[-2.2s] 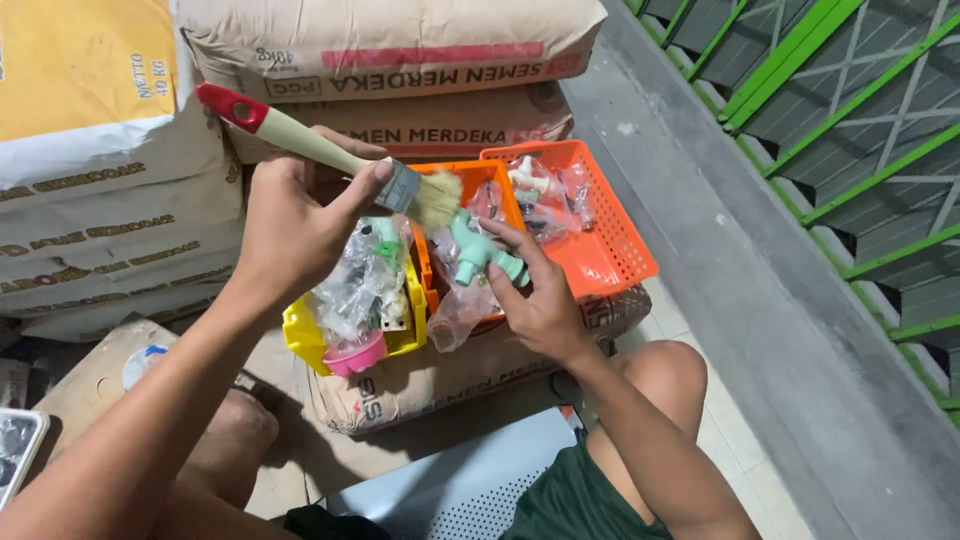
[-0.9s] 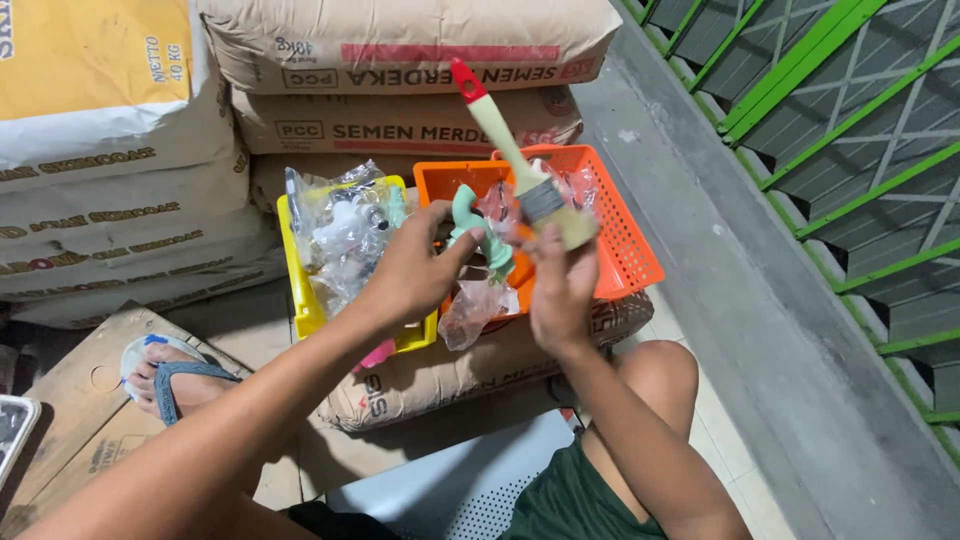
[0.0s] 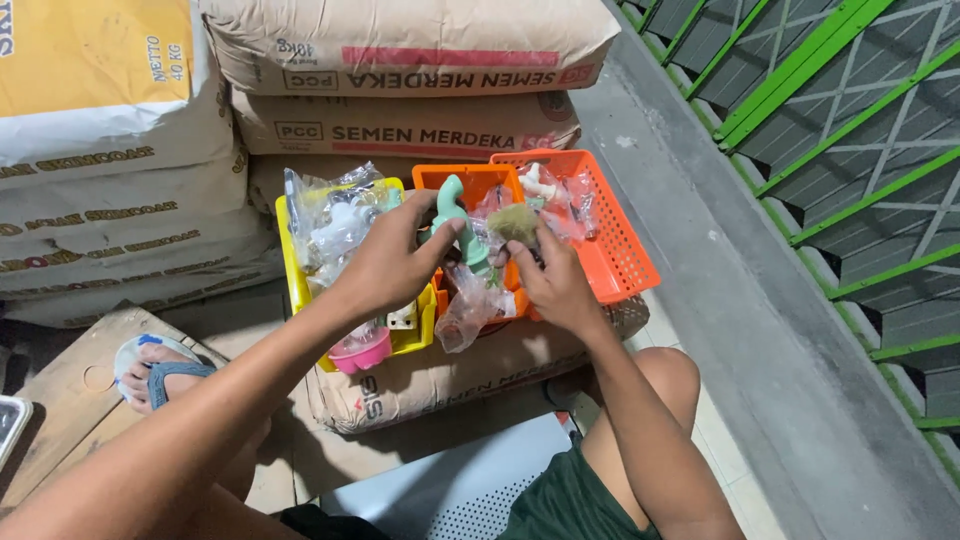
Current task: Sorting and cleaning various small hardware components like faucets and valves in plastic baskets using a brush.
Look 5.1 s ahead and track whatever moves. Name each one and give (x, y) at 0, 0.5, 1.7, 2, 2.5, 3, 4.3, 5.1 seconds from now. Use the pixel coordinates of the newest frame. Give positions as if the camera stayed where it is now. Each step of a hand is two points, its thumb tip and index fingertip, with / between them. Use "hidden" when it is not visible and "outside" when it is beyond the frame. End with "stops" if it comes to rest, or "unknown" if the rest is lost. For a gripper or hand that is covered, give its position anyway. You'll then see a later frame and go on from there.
paintbrush with red-tipped handle: (514, 252) (524, 249) (498, 285) stops
mint green plastic faucet: (459, 225) (449, 230) (448, 231) (483, 271) (476, 236) (509, 235) (516, 247) (517, 247)
crumpled clear plastic bag: (466, 312) (466, 312) (514, 234) (491, 260) (483, 260) (486, 247) (466, 235) (494, 253)
left hand: (455, 223)/(450, 205) (438, 196)/(442, 201) (437, 196)/(445, 211) (491, 237)/(495, 249) (477, 225)/(474, 218) (472, 259)/(471, 248) (448, 209)/(436, 217) (492, 245)/(481, 250)
right hand: (512, 242)/(507, 241) (519, 230)/(524, 201) (545, 221)/(540, 220) (499, 244)/(506, 235) (472, 271)/(486, 219) (511, 258)/(511, 221) (528, 252)/(516, 238) (501, 265)/(511, 230)

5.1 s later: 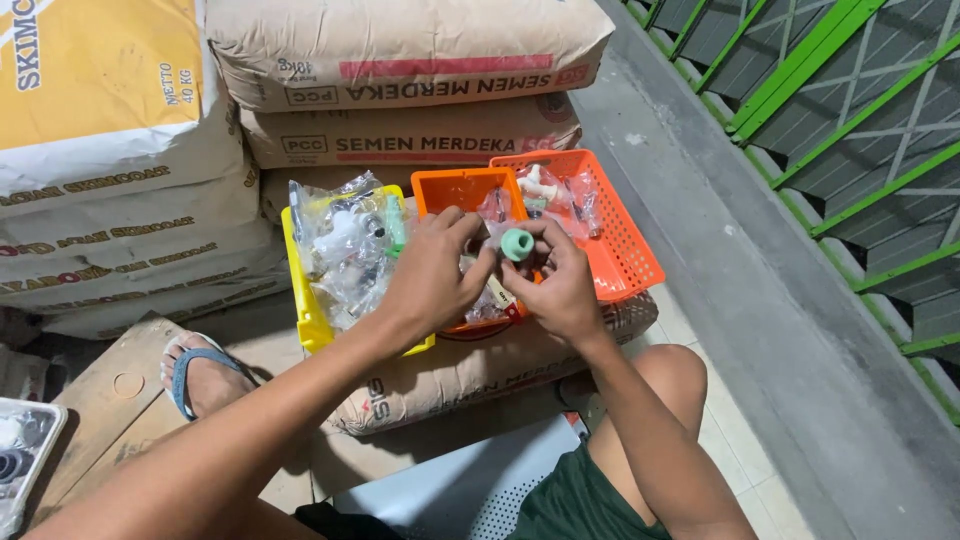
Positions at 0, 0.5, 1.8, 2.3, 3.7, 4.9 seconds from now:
mint green plastic faucet: (516, 249) (501, 262) (500, 277) (498, 271) (497, 275) (501, 299)
crumpled clear plastic bag: (490, 255) (490, 254) (508, 257) (513, 240) (497, 267) (496, 285)
left hand: (491, 247)/(481, 253) (476, 242)/(477, 258) (473, 244)/(467, 276) (491, 216)/(508, 234) (484, 233)/(481, 220) (472, 262)/(477, 256)
right hand: (500, 268)/(509, 233) (499, 278)/(495, 259) (531, 246)/(545, 203) (502, 266)/(485, 257) (489, 283)/(492, 233) (504, 275)/(481, 235)

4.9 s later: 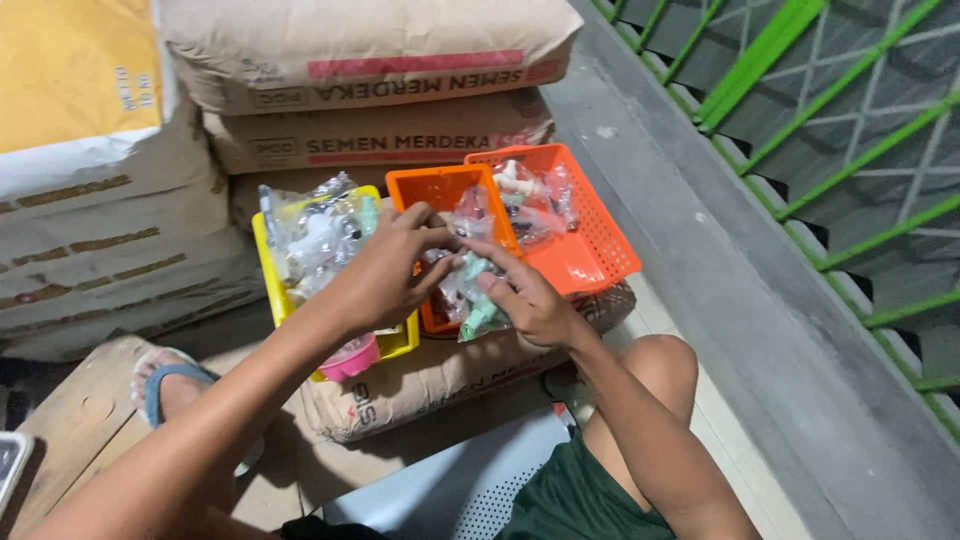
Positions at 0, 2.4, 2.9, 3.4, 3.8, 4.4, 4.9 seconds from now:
mint green plastic faucet: (480, 295) hidden hidden hidden hidden (533, 269) (533, 269)
crumpled clear plastic bag: (474, 282) hidden hidden hidden hidden (533, 263) (533, 263)
chrome faucet with black lever: hidden (453, 280) (464, 236) (495, 196) (460, 222) (466, 223) (479, 250)
clear plastic pouch: hidden (456, 283) (460, 236) (494, 191) (458, 210) (468, 200) (460, 147)
right hand: (482, 271)/(457, 233) (489, 251)/(489, 237) (490, 232)/(484, 218) (516, 199)/(528, 188) (480, 231)/(499, 206) (499, 214)/(459, 229) (499, 228)/(461, 243)

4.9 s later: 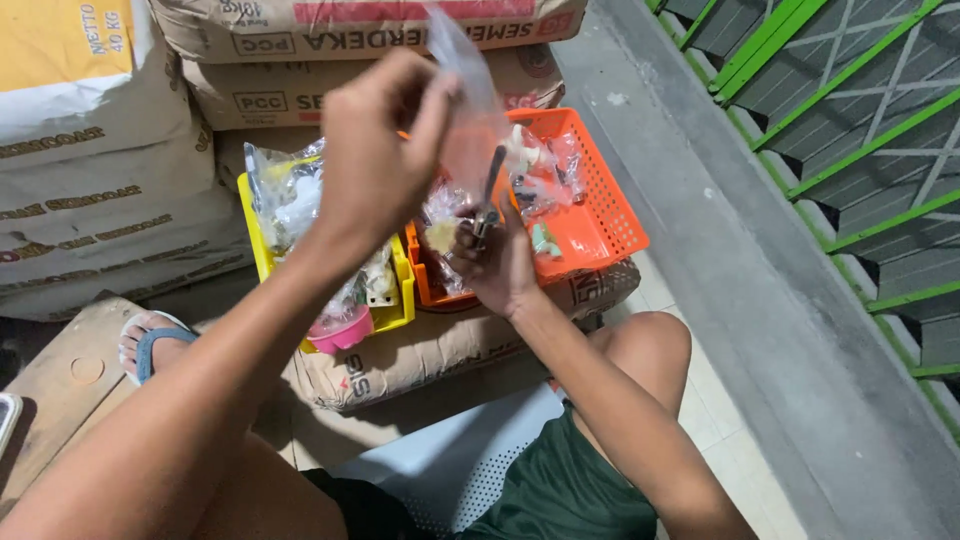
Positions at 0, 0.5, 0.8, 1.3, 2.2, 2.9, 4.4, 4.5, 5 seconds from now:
paintbrush with red-tipped handle: (456, 255) (456, 255) (456, 255) (456, 255) (464, 274) (503, 124) (387, 195) (366, 169) (393, 186)
chrome faucet with black lever: (485, 219) (610, 174) (636, 171) (519, 184) (535, 159) (558, 181) (487, 240) (482, 237) (495, 242)
clear plastic pouch: (468, 102) (539, 141) (582, 166) (589, 233) stops
left hand: (453, 88)/(453, 111) (472, 156)/(464, 152) (439, 134)/(427, 110) (475, 235)/(477, 206) (492, 302)/(499, 296) (443, 135)/(460, 88) (405, 215)/(415, 190) (389, 194)/(400, 170) (410, 202)/(419, 182)
right hand: (506, 195)/(466, 211) (562, 178)/(572, 190) (592, 192)/(627, 164) (531, 203)/(531, 170) (540, 170)/(545, 150) (579, 173)/(571, 149) (478, 234)/(469, 205) (483, 233)/(470, 207) (483, 238)/(470, 213)

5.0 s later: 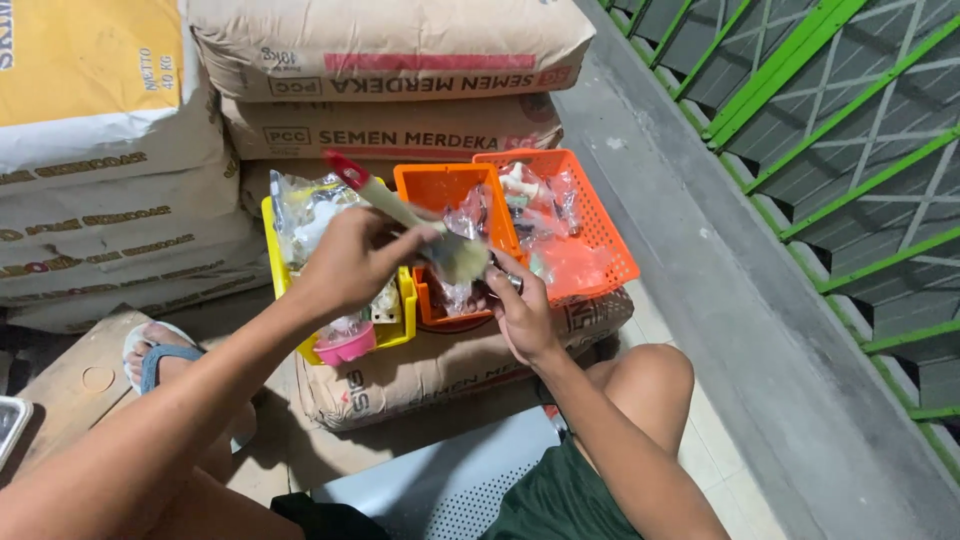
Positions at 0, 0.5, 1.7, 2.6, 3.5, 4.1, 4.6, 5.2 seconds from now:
paintbrush with red-tipped handle: (410, 219) (411, 216) (433, 238) (458, 276) (464, 251) (473, 265) (456, 241) (478, 281)
chrome faucet with black lever: (498, 272) (478, 281) (482, 271) (486, 284) (481, 292) (496, 299) (489, 300) (488, 315)
left hand: (423, 233)/(431, 215) (418, 239)/(431, 219) (436, 249)/(441, 233) (456, 285)/(445, 301) (460, 263)/(465, 258) (471, 282)/(472, 283) (459, 263)/(454, 271) (474, 299)/(462, 301)
right hand: (487, 267)/(476, 245) (483, 272)/(472, 255) (487, 271)/(480, 240) (514, 255)/(477, 258) (532, 252)/(473, 252) (544, 256)/(477, 257) (542, 254)/(476, 256) (540, 256)/(476, 264)

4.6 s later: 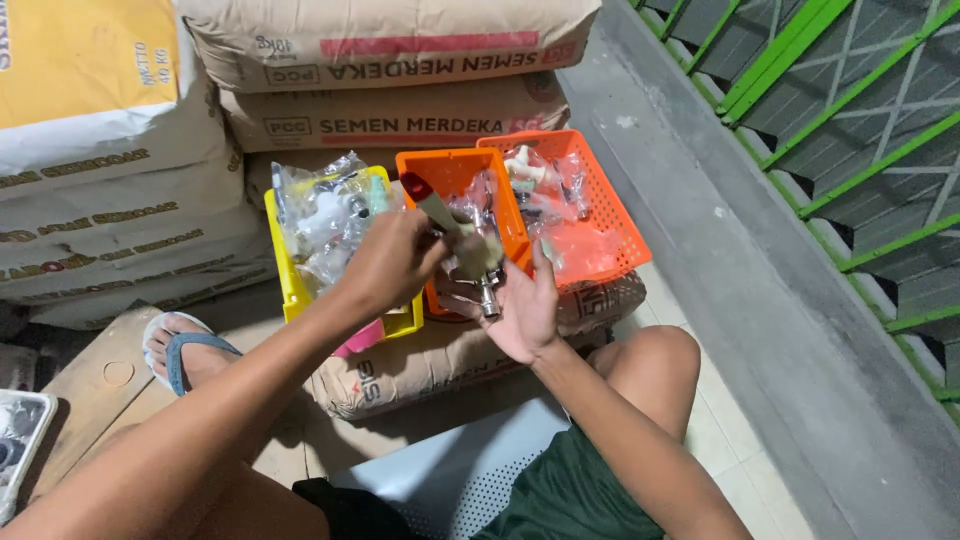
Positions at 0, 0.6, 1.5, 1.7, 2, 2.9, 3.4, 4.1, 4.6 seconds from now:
paintbrush with red-tipped handle: (449, 225) (473, 266) (438, 214) (461, 208) (457, 210) (534, 203) (543, 245) (516, 258) (527, 247)
chrome faucet with black lever: (486, 285) (486, 301) (476, 276) (485, 268) (499, 246) (421, 199) (442, 217) (439, 213) (441, 197)
left hand: (453, 248)/(449, 257) (470, 285)/(457, 287) (463, 232)/(454, 223) (501, 287)/(470, 232) (492, 288)/(469, 241) (418, 216)/(430, 233) (432, 196)/(438, 219) (413, 165)/(434, 210) (410, 167)/(429, 199)
right hand: (539, 236)/(471, 240) (538, 238)/(472, 249) (514, 234)/(459, 238) (515, 217)/(485, 229) (508, 220)/(491, 217) (550, 230)/(566, 219) (587, 218)/(567, 213) (505, 251)/(508, 225) (518, 236)/(506, 260)

